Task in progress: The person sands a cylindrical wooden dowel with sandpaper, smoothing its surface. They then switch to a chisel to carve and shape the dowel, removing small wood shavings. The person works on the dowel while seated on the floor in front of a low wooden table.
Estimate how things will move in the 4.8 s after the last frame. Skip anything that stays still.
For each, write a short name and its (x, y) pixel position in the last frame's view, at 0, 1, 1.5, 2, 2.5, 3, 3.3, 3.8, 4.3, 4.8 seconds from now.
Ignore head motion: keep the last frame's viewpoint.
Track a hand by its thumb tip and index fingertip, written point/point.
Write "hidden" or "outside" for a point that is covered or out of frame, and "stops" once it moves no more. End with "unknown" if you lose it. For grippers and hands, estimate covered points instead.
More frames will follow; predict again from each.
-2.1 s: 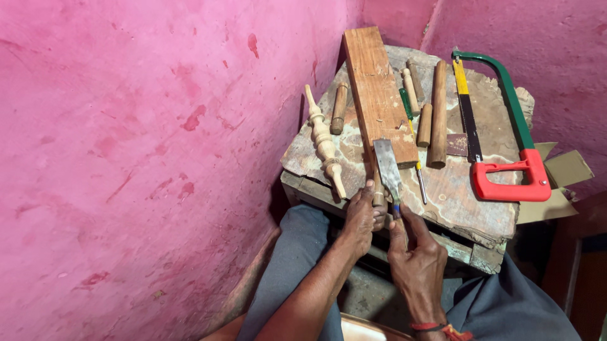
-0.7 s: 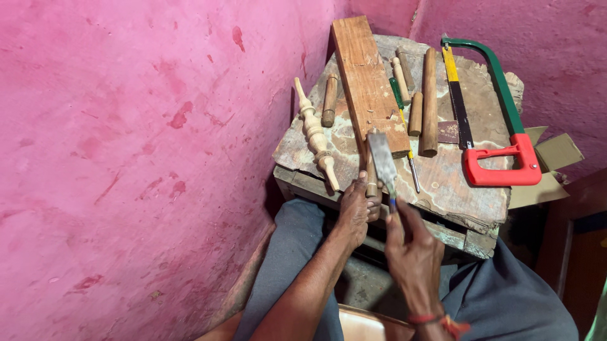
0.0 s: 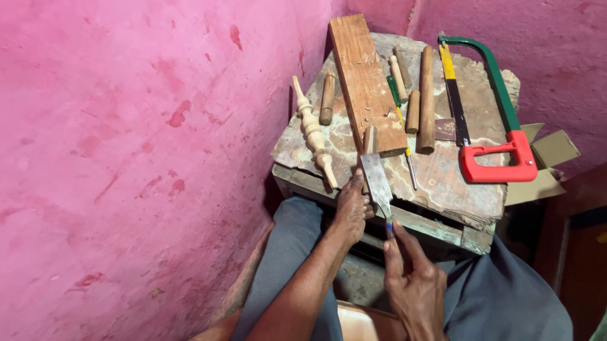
wide flat chisel with blue-banded handle: (385, 210) (385, 192) (385, 200) (380, 189) (383, 193) (379, 210) (379, 198) (381, 163) (433, 156) (584, 133)
partly shaved wooden dowel: (368, 158) (369, 161) (369, 164) (366, 164) (368, 157) (368, 155) (367, 156) (366, 162) (378, 158) (476, 78)
left hand: (359, 170)/(372, 179) (358, 170)/(368, 179) (362, 172)/(370, 181) (359, 171)/(373, 186) (359, 169)/(367, 180) (359, 169)/(368, 179) (357, 169)/(366, 177) (356, 169)/(374, 184) (370, 168)/(385, 184) (454, 105)/(485, 124)
right hand: (390, 245)/(398, 225) (390, 230)/(395, 209) (388, 231)/(396, 211) (384, 225)/(392, 206) (386, 230)/(395, 208) (382, 250)/(392, 225) (382, 236)/(392, 213) (386, 197)/(394, 179) (429, 193)/(443, 173) (548, 217)/(587, 167)

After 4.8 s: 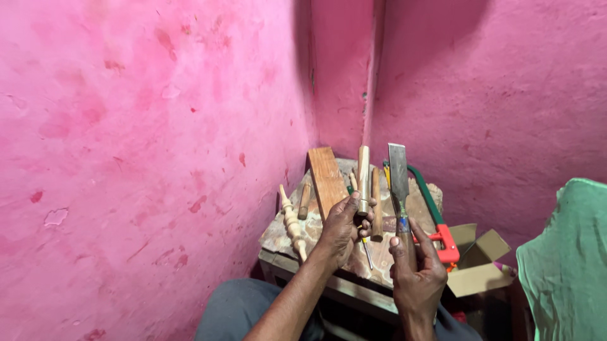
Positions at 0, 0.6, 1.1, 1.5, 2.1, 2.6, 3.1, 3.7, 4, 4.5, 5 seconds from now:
wide flat chisel with blue-banded handle: (401, 204) (376, 204) (315, 201) (315, 205) (317, 207) (330, 234) (343, 253) (347, 250) (346, 247) (342, 249) (339, 264)
partly shaved wooden dowel: (363, 181) (356, 127) (298, 134) (296, 145) (304, 159) (319, 188) (334, 227) (340, 226) (339, 224) (335, 224) (334, 235)
left hand: (355, 192)/(372, 202) (342, 146)/(360, 152) (286, 152)/(305, 155) (285, 162)/(305, 170) (296, 172)/(312, 178) (312, 200)/(326, 199) (329, 236)/(340, 242) (335, 233)/(344, 237) (335, 232)/(342, 238) (331, 233)/(342, 237) (330, 247)/(340, 251)
right hand: (393, 241)/(410, 220) (375, 251)/(392, 221) (320, 249)/(337, 217) (317, 253)/(334, 222) (317, 246)/(331, 222) (332, 262)/(340, 247) (344, 276)/(351, 266) (347, 270)/(357, 261) (347, 268)/(356, 259) (344, 269)/(353, 261) (340, 289)/(350, 276)

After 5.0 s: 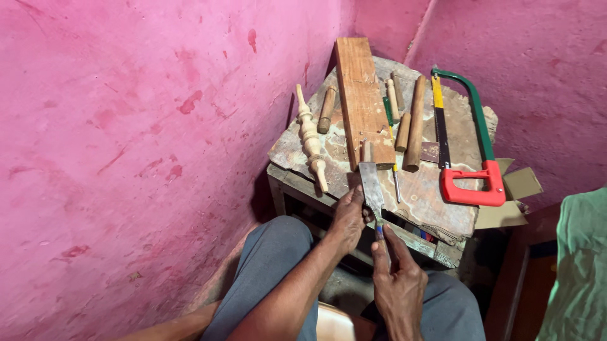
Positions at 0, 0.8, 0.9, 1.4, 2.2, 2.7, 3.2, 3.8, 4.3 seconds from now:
wide flat chisel with blue-banded handle: (377, 214) (375, 227) (374, 226) (373, 223) (375, 216) (375, 217) (374, 215) (374, 209) (372, 206)
left hand: (360, 186)/(371, 191) (355, 185)/(366, 186) (355, 185)/(366, 186) (354, 185)/(365, 186) (355, 183)/(365, 187) (356, 182)/(367, 188) (357, 182)/(366, 187) (357, 181)/(365, 190) (352, 176)/(361, 183)
right hand: (377, 246)/(389, 230) (376, 258)/(386, 242) (375, 257)/(385, 242) (374, 252)/(384, 236) (375, 246)/(385, 230) (373, 247)/(384, 230) (373, 245)/(384, 227) (374, 240)/(385, 223) (371, 238)/(382, 217)

